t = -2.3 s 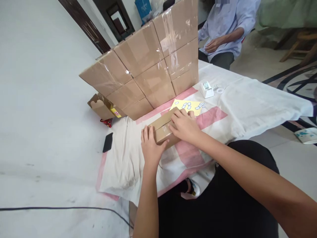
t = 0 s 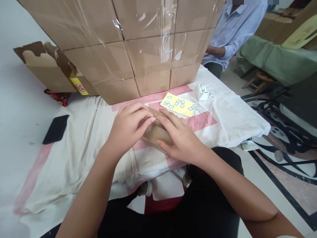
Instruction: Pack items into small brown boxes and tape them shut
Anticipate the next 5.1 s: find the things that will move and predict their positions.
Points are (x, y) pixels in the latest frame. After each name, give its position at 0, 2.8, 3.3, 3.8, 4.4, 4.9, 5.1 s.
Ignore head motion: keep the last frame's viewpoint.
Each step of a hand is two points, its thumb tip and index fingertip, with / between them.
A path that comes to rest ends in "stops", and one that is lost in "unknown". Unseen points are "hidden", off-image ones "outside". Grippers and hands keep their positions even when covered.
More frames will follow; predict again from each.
small brown cardboard box: (155, 129) (234, 118) (229, 82) (216, 69) stops
small brown cardboard box: (45, 69) (45, 69) (45, 69) (45, 69) (45, 69) outside outside
red snack packet: (58, 98) (58, 98) (58, 98) (58, 98) (48, 89) (30, 82) (10, 70)
right hand: (159, 140)/(151, 114) (301, 108)/(281, 99) (233, 81)/(243, 77) (186, 93)/(187, 83) (72, 98)/(69, 83) (41, 71)/(35, 43) (29, 74)/(18, 57)

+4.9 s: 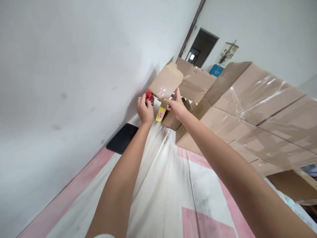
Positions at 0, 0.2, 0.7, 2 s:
small brown cardboard box: (166, 81) (180, 67) stops
red snack packet: (149, 97) (162, 93) (156, 110) (151, 116)
left hand: (147, 101)/(147, 93) (160, 101)/(163, 93) (148, 108)/(145, 107) (146, 113)/(143, 113)
right hand: (166, 98)/(177, 83) (167, 100)/(168, 87) (180, 96)/(190, 79) (162, 110)/(163, 106)

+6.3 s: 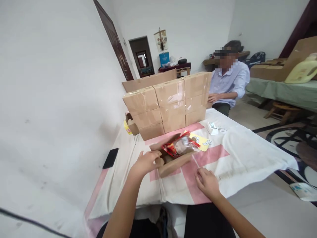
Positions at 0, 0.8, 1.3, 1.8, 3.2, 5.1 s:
small brown cardboard box: (173, 157) (176, 163) (179, 175) (174, 169) (172, 175) hidden
red snack packet: (179, 145) (179, 145) (186, 160) (175, 172) (175, 172) hidden
left hand: (158, 155)/(154, 151) (165, 166)/(161, 174) (169, 182)/(166, 187) (157, 184)/(156, 185) (158, 178)/(163, 174) unknown
right hand: (198, 176)/(198, 177) (192, 144)/(195, 150) (191, 160)/(192, 156) (201, 156)/(197, 144) (189, 182)/(185, 165) (210, 126)/(212, 128)

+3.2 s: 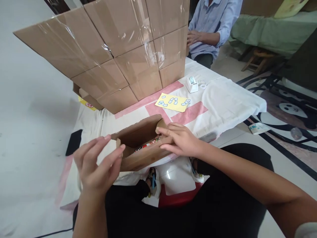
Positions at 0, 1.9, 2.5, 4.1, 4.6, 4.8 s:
small brown cardboard box: (141, 144) hidden hidden (144, 135) (156, 142) (157, 137)
strip of clear tape: hidden hidden hidden hidden (156, 115) (158, 121)
right hand: (161, 148)/(155, 129) (191, 81)/(192, 83) (193, 81)/(192, 83) (185, 81)/(187, 84) (155, 112)/(159, 121) (159, 116)/(165, 124)

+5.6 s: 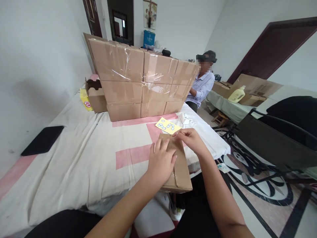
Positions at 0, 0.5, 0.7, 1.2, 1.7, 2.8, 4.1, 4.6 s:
small brown cardboard box: (173, 165) (174, 162) (180, 165) (172, 158) (179, 158) (177, 158) (173, 157) (174, 157)
strip of clear tape: (181, 142) (186, 144) (190, 149) (187, 164) (179, 150) (173, 146) (178, 148) (181, 156)
left hand: (175, 154)/(176, 152) (173, 157)/(170, 142) (177, 161)/(174, 145) (169, 156)/(167, 143) (174, 148)/(171, 139) (168, 144)/(168, 147) (175, 144)/(174, 149) (183, 155)/(175, 159)

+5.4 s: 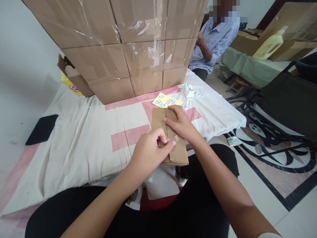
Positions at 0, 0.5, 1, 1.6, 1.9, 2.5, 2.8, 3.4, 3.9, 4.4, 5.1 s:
strip of clear tape: (173, 139) (178, 144) (172, 141) (176, 141) (177, 143) (173, 145) (172, 144) (161, 145) (161, 145) (162, 142) (165, 143)
left hand: (173, 142)/(162, 145) (179, 145)/(167, 149) (175, 144)/(163, 148) (174, 144)/(164, 147) (175, 149)/(168, 150) (171, 150)/(166, 151) (172, 147)/(164, 150) (156, 144)/(146, 153) (153, 144)/(143, 151) (157, 143)/(147, 148) (158, 145)/(145, 152)
right hand: (165, 120)/(166, 108) (165, 120)/(166, 108) (165, 119)/(166, 109) (165, 119)/(166, 108) (164, 121)/(164, 108) (175, 146)/(167, 115) (174, 147)/(164, 115) (172, 147)/(164, 114) (173, 146)/(163, 114) (174, 137)/(163, 116) (174, 136)/(164, 113)

